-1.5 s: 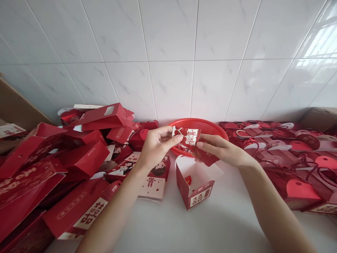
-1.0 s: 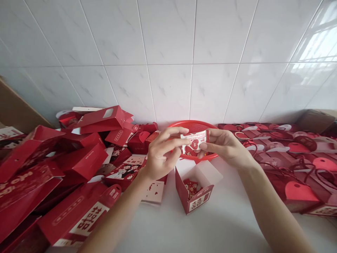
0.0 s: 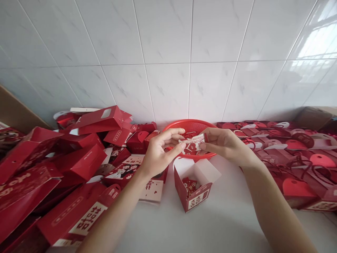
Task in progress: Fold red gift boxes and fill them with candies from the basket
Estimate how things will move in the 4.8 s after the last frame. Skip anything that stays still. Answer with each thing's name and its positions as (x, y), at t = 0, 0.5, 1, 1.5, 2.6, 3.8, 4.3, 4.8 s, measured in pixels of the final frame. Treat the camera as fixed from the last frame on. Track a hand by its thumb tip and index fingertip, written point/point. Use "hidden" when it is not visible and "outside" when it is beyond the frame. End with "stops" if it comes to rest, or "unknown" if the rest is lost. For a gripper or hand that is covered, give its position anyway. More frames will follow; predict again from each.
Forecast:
small red gift box with white label: (194, 187) (193, 189) (190, 196) (186, 200) (189, 201) outside hidden hidden
white and red candy packet: (193, 145) (189, 190) (189, 190) hidden hidden hidden hidden hidden
left hand: (186, 144)/(185, 133) (183, 170)/(182, 163) (183, 181)/(184, 170) (190, 189)/(199, 171) (188, 196)/(189, 182) (207, 202)/(210, 187) (167, 152)/(171, 145) (154, 138)/(152, 128)
right hand: (200, 146)/(198, 145) (202, 163)/(201, 161) (205, 198)/(200, 178) (195, 202)/(192, 184) (199, 189)/(201, 190) outside unknown

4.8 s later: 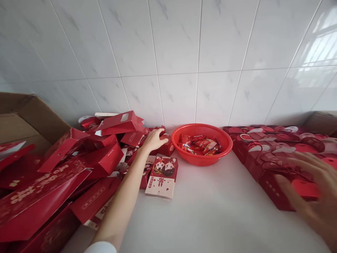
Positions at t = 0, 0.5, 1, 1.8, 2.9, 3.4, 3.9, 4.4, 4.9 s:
red gift box with round handle flaps: (152, 139) (152, 142) (156, 128) (218, 177) (206, 182) (200, 185) (202, 181) (203, 183) (197, 185)
left hand: (166, 139)/(163, 130) (155, 139)/(153, 137) (155, 121)/(156, 117) (224, 202)/(227, 210) (204, 195)/(224, 172) (201, 197)/(217, 164) (203, 196)/(214, 169) (213, 200)/(208, 176) (208, 175)/(201, 170)
right hand: (284, 177)/(291, 158) (211, 190)/(206, 182) (212, 190)/(206, 186) (228, 174)/(218, 168) (215, 190)/(211, 189) (202, 188)/(195, 192) (215, 179)/(212, 181) (220, 182)/(216, 177) (206, 178)/(214, 180)

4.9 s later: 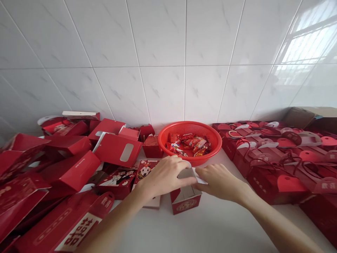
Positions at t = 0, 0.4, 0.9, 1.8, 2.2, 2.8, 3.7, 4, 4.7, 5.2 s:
red and yellow candy packets: hidden hidden hidden hidden hidden hidden (196, 131) (199, 138) (199, 132) (204, 129)
small red wrapped candies: hidden hidden hidden hidden hidden hidden (185, 138) (185, 132) (178, 134) (181, 137)
left hand: (197, 180)/(190, 174) (181, 198)/(179, 175) (190, 217)/(182, 169) (189, 209)/(184, 161) (190, 208)/(186, 162) (185, 170)/(188, 157) (186, 147)/(185, 147) (193, 138)/(190, 139) (184, 135)/(182, 138) (179, 158)/(181, 154)
right hand: (196, 181)/(204, 183) (196, 182)/(205, 188) (199, 183)/(209, 187) (199, 156)/(192, 149) (194, 141)/(193, 141) (195, 158)/(191, 155) (197, 131)/(199, 132) (195, 133)/(199, 135) (197, 135)/(200, 128) (200, 129)/(204, 127)

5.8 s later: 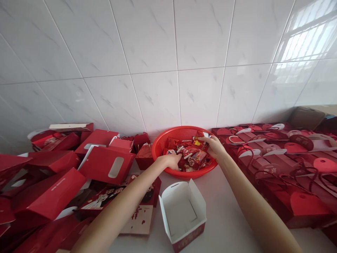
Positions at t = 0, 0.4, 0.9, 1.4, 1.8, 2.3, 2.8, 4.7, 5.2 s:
red and yellow candy packets: (201, 140) (199, 141) (197, 142) (194, 146) (193, 144) (185, 174) (192, 184) (175, 168) (185, 197)
small red wrapped candies: (180, 151) (183, 154) (181, 147) (179, 146) (179, 144) (163, 173) (177, 231) stops
left hand: (179, 173)/(182, 159) (182, 160)/(186, 155) (181, 150)/(184, 141) (184, 148)/(184, 139) (185, 145)/(185, 137) (174, 184)/(180, 168) (175, 203)/(184, 191) unknown
right hand: (196, 138)/(201, 135) (195, 138)/(199, 136) (193, 141)/(196, 138) (192, 144)/(192, 141) (190, 143)/(191, 140) (182, 175)/(177, 170) (188, 184)/(182, 176) (187, 163)/(186, 156) (191, 190)/(185, 191)

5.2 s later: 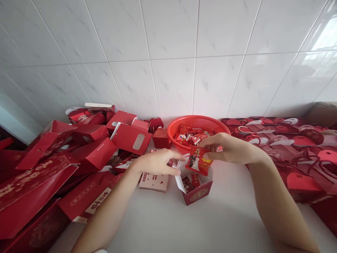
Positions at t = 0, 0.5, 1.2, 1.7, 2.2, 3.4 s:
red and yellow candy packets: (200, 160) (196, 179) (196, 179) hidden hidden hidden
left hand: (179, 173)/(187, 163) (179, 176)/(188, 160) (180, 176)/(188, 161) (193, 172)/(195, 160) (195, 173)/(187, 171) (189, 178)/(187, 176)
right hand: (204, 157)/(198, 158) (201, 158)/(198, 156) (198, 163)/(197, 159) (199, 176)/(206, 173) (203, 187)/(208, 175) (188, 183)/(192, 172)

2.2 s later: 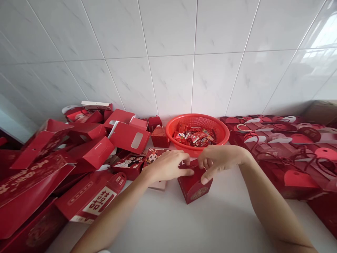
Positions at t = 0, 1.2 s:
left hand: (193, 171)/(186, 169) (188, 177)/(186, 175)
right hand: (202, 185)/(206, 173) (187, 181)/(190, 170)

